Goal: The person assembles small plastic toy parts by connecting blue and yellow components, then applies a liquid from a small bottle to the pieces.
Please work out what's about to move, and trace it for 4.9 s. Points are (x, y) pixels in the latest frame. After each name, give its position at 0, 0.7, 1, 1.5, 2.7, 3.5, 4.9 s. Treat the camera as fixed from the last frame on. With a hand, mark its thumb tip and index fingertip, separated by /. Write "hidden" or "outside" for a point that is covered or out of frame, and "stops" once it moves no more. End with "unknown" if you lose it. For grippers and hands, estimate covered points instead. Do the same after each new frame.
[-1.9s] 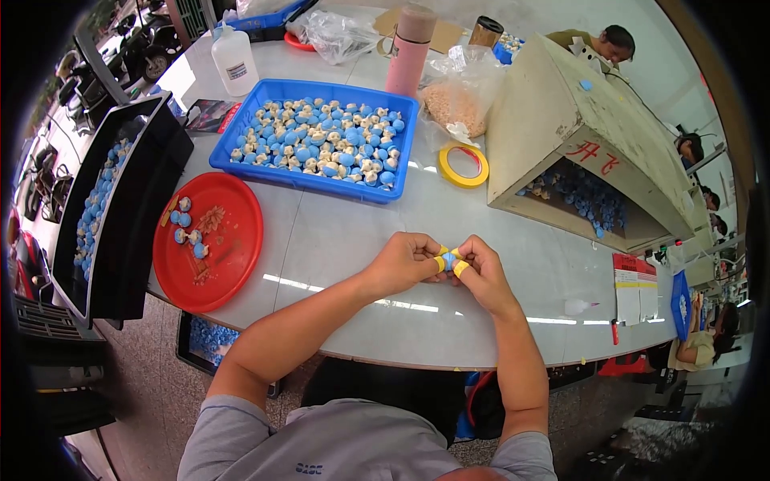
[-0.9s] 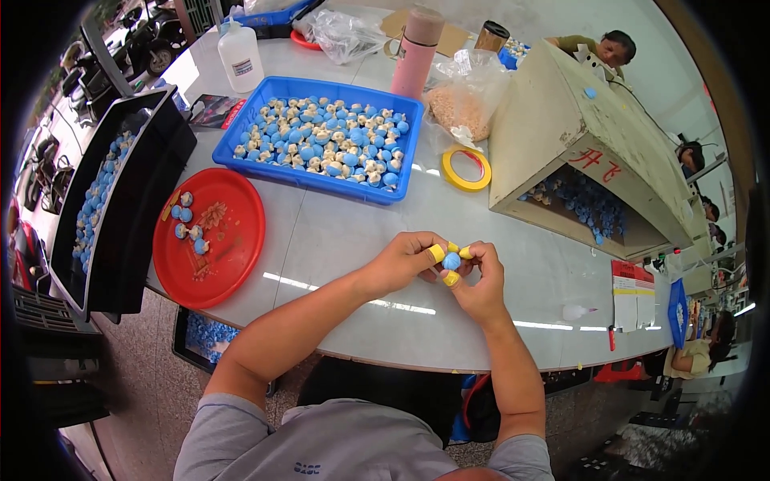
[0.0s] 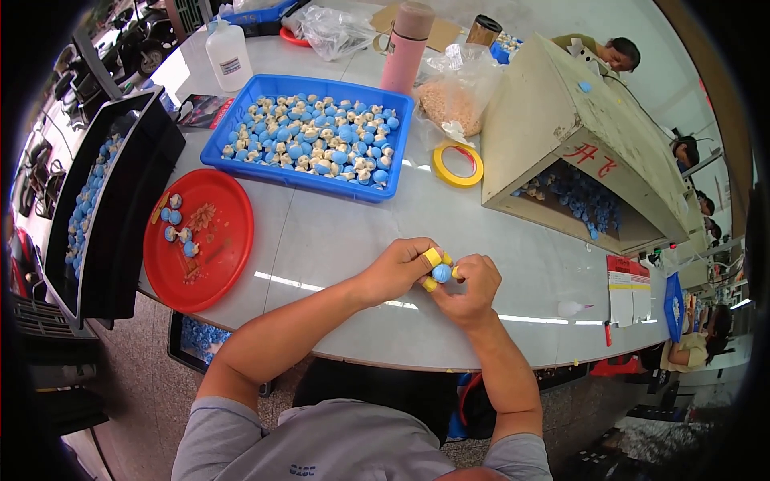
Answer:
blue and cream toy figure: (442, 273) (440, 275) (450, 268) (447, 259) (439, 249) (436, 256) (436, 255)
left hand: (440, 252)/(447, 266) (443, 252)/(446, 264) (440, 257)/(447, 259) (440, 271)/(444, 249) (430, 247)/(434, 236) (433, 254)/(431, 248) (432, 252)/(430, 249)
right hand: (426, 276)/(458, 274) (426, 276)/(458, 271) (435, 270)/(463, 265) (439, 265)/(462, 251) (446, 259)/(452, 243) (444, 259)/(447, 251) (443, 256)/(445, 252)

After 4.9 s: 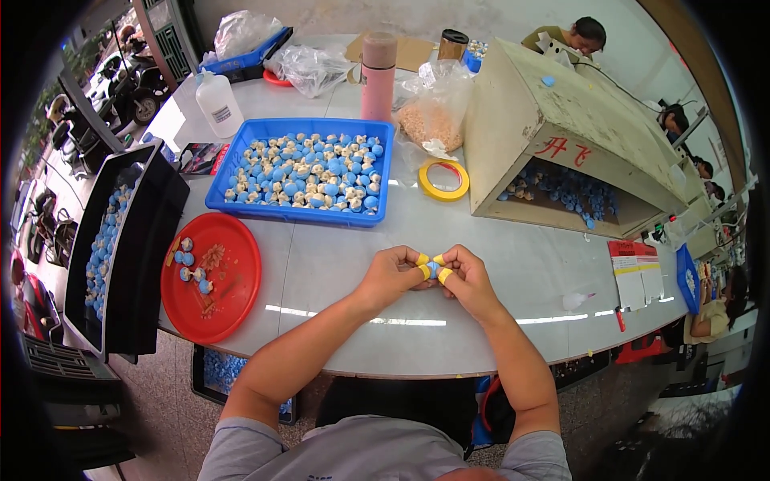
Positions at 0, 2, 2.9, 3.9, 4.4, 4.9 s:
blue and cream toy head: hidden hidden (443, 270) (436, 298) (433, 310) (435, 317)
small glue bottle: (575, 301) (575, 301) (575, 301) (555, 299) (481, 336) (470, 339)
left hand: (429, 267)/(427, 264) (227, 265)/(209, 241) (442, 285)/(441, 259) (437, 302)/(441, 286) (433, 315)/(440, 304) (431, 318)/(441, 309)
right hand: (440, 269)/(441, 265) (495, 213)/(501, 206) (453, 272)/(450, 258) (544, 299)/(551, 293) (463, 332)/(478, 318) (454, 333)/(466, 326)

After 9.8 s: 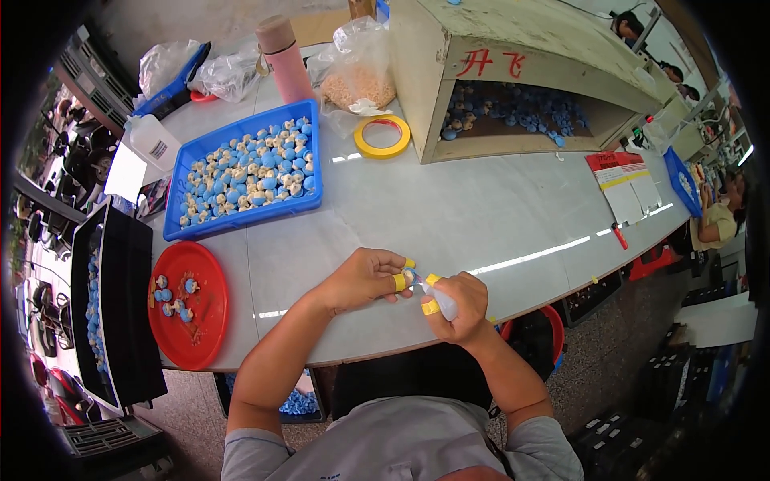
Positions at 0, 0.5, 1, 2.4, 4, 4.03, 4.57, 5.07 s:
blue and cream toy head: (408, 277) (408, 272) (399, 257) (398, 251) (396, 218) (393, 217) (395, 213) (372, 217)
small glue bottle: (443, 302) (465, 298) (501, 253) (582, 229) stops
left hand: (408, 280)/(413, 268) (407, 274)/(411, 264) (397, 258)/(403, 249) (399, 255)/(401, 243) (395, 221)/(393, 210) (392, 218)/(390, 208) (389, 214)/(388, 204) (373, 218)/(373, 210)
right hand: (427, 296)/(437, 286) (449, 296)/(463, 282) (492, 258)/(504, 240) (512, 160)/(514, 150) (463, 169)/(458, 163) (450, 177)/(445, 170) (408, 212)/(401, 208) (392, 231)/(391, 214)

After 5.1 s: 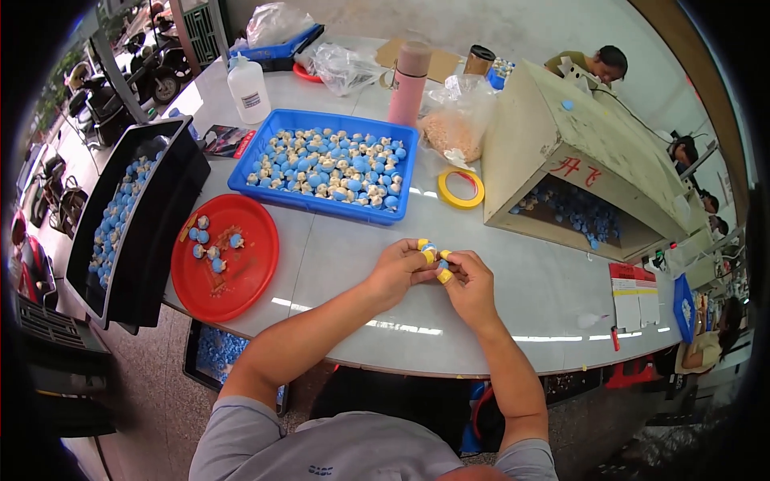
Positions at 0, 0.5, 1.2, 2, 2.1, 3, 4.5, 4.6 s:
blue and cream toy head: (430, 251) (433, 257) (437, 256) (445, 263) stops
left hand: (431, 252)/(430, 245) (434, 257)/(432, 249) (428, 255)/(434, 249) (437, 262)/(442, 258) stops

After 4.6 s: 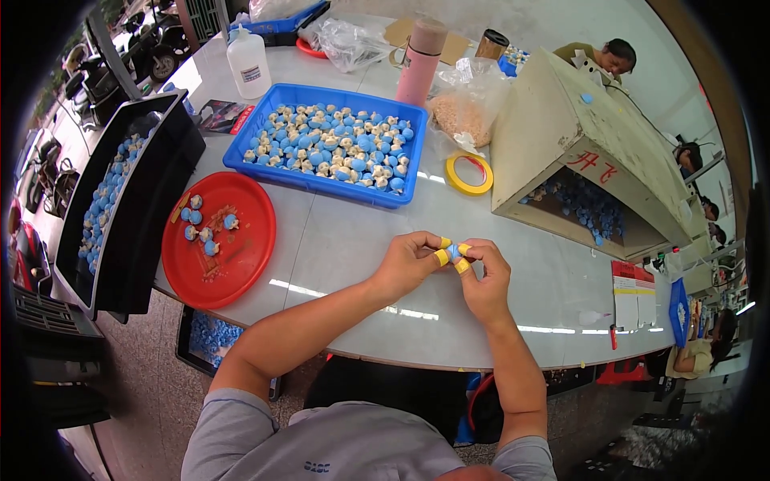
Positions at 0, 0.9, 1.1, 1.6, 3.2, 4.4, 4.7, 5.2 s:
right hand: (458, 257)/(466, 251) (448, 254)/(454, 258) (454, 248)/(455, 260) (457, 253)/(458, 268) (458, 256)/(461, 273) (458, 253)/(457, 267) (460, 252)/(456, 243) (459, 251)/(457, 244)

